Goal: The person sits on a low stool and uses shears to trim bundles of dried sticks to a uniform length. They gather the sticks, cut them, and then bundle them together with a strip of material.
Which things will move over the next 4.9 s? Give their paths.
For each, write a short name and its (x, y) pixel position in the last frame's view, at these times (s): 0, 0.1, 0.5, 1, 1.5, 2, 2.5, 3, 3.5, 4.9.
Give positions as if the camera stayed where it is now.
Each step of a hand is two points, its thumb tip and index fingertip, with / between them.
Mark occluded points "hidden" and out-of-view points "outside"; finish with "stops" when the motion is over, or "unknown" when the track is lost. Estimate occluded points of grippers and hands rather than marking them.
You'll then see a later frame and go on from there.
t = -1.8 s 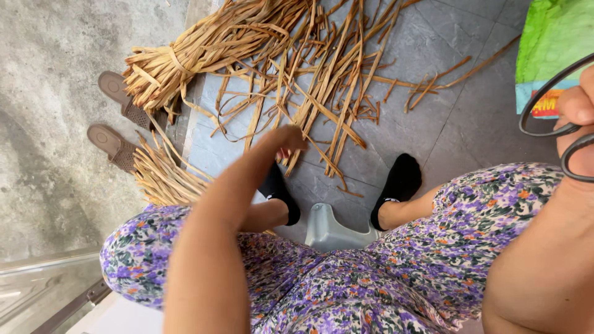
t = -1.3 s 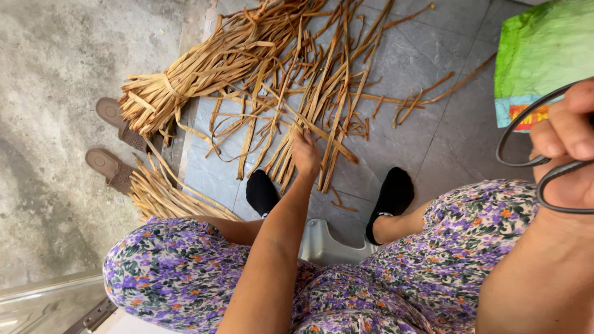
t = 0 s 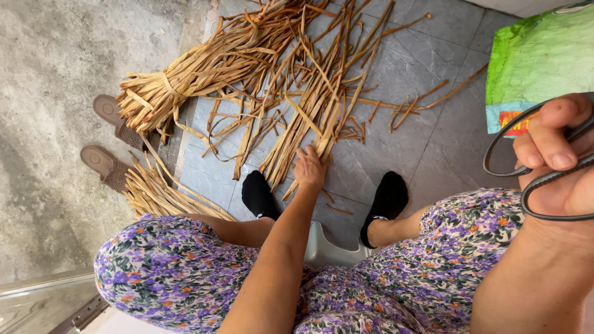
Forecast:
large metal shears with black handles: (555, 162) (555, 162) (554, 154) (530, 134) (432, 204) (511, 269) (399, 180) (311, 173) (434, 123) (424, 129)
small bunch of loose dried sticks: (317, 104) (315, 105) (308, 108) (299, 113) (294, 126) (302, 155) (266, 140) (276, 169) (327, 204) (275, 244)
left hand: (326, 162)/(310, 149) (323, 161)/(314, 152) (300, 156)/(283, 148) (308, 134)/(308, 136) (286, 87)/(305, 81) (299, 119)/(310, 114) (265, 101)/(275, 101) (287, 114)/(320, 116) (325, 192)/(308, 121) (310, 213)/(332, 198)
right hand: outside/(568, 137) outside/(570, 131) (592, 112)/(585, 111) (546, 84)/(545, 81) (366, 208)/(403, 179) (378, 271)/(422, 220) (313, 209)/(346, 133) (286, 188)/(293, 138) (359, 176)/(372, 117) (363, 165)/(401, 120)

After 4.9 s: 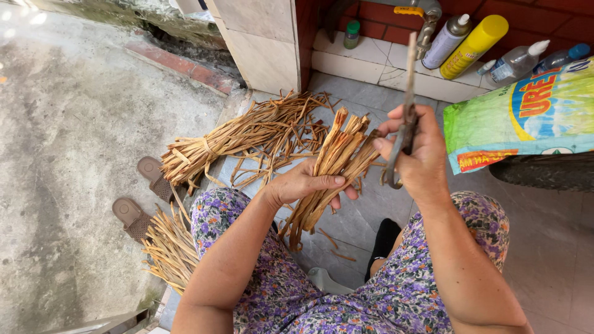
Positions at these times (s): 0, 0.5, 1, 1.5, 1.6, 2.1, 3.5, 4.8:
large metal shears with black handles: (407, 119) (416, 126) (388, 149) (395, 147) (404, 137) (403, 120) (467, 86) (383, 179)
small bunch of loose dried sticks: (329, 172) (301, 158) (296, 157) (296, 158) (295, 156) (318, 164) (384, 129) (250, 135)
left hand: (343, 178)/(355, 178) (321, 158)/(328, 151) (319, 160)/(321, 159) (317, 159)/(318, 160) (316, 157)/(319, 156) (335, 167)/(340, 168) (357, 157)/(361, 162) (244, 103)/(259, 100)
right hand: (377, 142)/(396, 115) (391, 144)/(401, 107) (372, 179)/(377, 136) (378, 168)/(381, 138) (385, 161)/(388, 134) (366, 144)/(381, 124) (396, 119)/(425, 89) (383, 202)/(370, 167)

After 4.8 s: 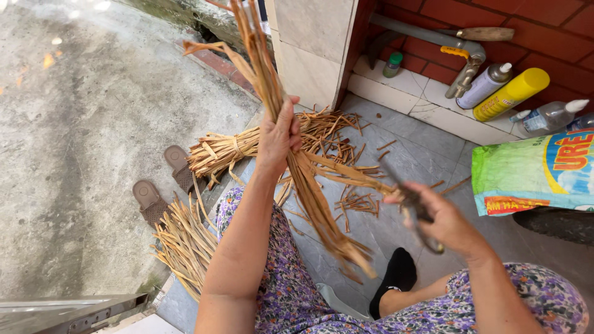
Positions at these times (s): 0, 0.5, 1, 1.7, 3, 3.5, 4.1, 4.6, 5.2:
large metal shears with black handles: (408, 199) (390, 172) (390, 166) (389, 167) (401, 170) (396, 172) (416, 169) (403, 172) (403, 171)
small bunch of loose dried sticks: (286, 135) (327, 141) (335, 138) (330, 140) (339, 144) (337, 144) (336, 144) (340, 149) (341, 149)
left hand: (287, 103)/(300, 103) (333, 125)/(349, 137) (342, 133)/(353, 151) (345, 136)/(350, 152) (349, 143)/(362, 156) (348, 143)/(360, 160) (344, 142)/(361, 161) (354, 152)/(358, 169) (353, 154)/(361, 172)
right hand: (405, 222)/(397, 186) (384, 202)/(393, 166) (380, 194)/(391, 158) (381, 198)/(393, 161) (389, 198)/(401, 161) (385, 204)/(396, 164) (396, 196)/(404, 164) (389, 198)/(397, 165) (389, 198)/(399, 164)

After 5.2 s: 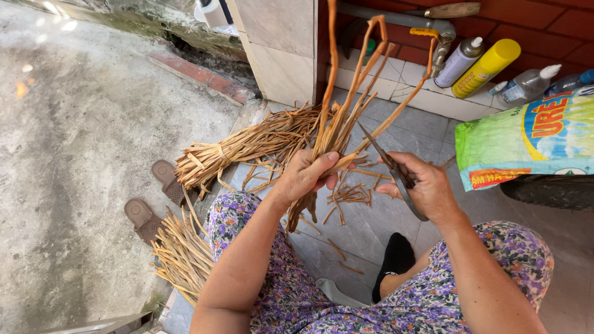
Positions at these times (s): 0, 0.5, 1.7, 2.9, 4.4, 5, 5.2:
large metal shears with black handles: (389, 162) (389, 164) (421, 154) (408, 161) (441, 149) (386, 181) (393, 172)
small bunch of loose dried sticks: (323, 148) (324, 148) (330, 157) (339, 169) (317, 162) (293, 169) (317, 168)
left hand: (335, 152)/(346, 169) (335, 154)/(348, 166) (340, 166)/(353, 177) (349, 182)/(331, 199) (319, 170)/(336, 179) (287, 165)/(316, 172) (312, 171)/(336, 174)
right hand: (378, 192)/(384, 156) (378, 195)/(386, 156) (399, 181)/(406, 147) (397, 188)/(408, 154) (428, 170)/(423, 144) (375, 200)/(368, 176) (376, 191)/(370, 161)

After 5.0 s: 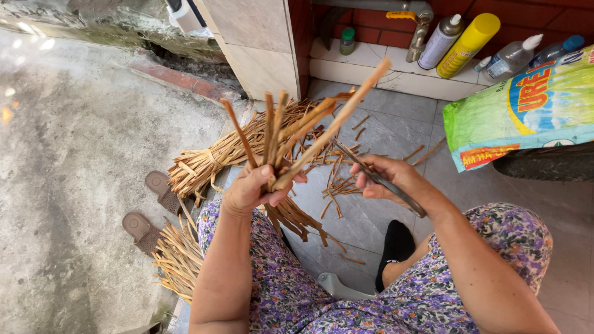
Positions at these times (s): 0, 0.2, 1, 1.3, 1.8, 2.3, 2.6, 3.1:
large metal shears with black handles: (373, 174) (378, 165) (387, 159) (387, 161) (408, 144) (376, 146) (405, 136) (418, 128)
small bunch of loose dried sticks: (277, 172) (301, 169) (303, 160) (300, 159) (291, 162) (304, 171) stops
left hand: (269, 168)/(301, 172) (295, 172)/(322, 172) (301, 163)/(313, 164) (297, 160)/(313, 160) (286, 159)/(304, 159) (296, 173)/(312, 178) (297, 178)/(301, 192) (298, 170)/(305, 182)
right hand: (363, 194)/(355, 171) (363, 185)/(355, 156) (371, 181)/(374, 151) (371, 184)/(372, 154) (392, 167)/(387, 150) (364, 161)/(360, 142) (382, 157)/(389, 124) (401, 143)/(402, 129)

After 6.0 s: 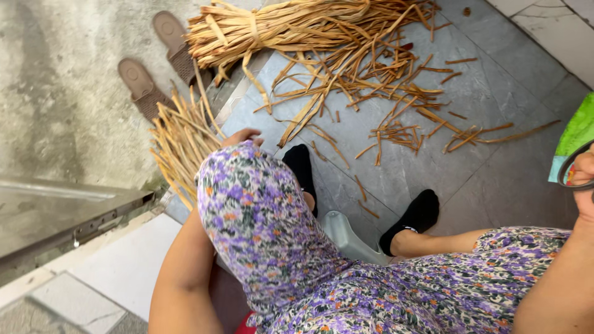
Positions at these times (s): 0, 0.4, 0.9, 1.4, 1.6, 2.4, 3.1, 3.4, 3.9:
large metal shears with black handles: hidden (584, 181) (559, 182) (564, 184) (571, 184) (554, 166) (556, 86) (566, 73) (588, 78)
large tied bundle of dried sticks: (290, 25) (290, 25) (290, 25) outside outside outside (360, 8) outside (364, 43)
left hand: (261, 145)/(257, 141) (303, 98)/(281, 64) (317, 70)/(310, 41) (276, 42)/(266, 8) (255, 22)/outside (301, 71)/(295, 46) (324, 81)/(320, 77) (330, 74)/(329, 72) (302, 77)/(294, 74)

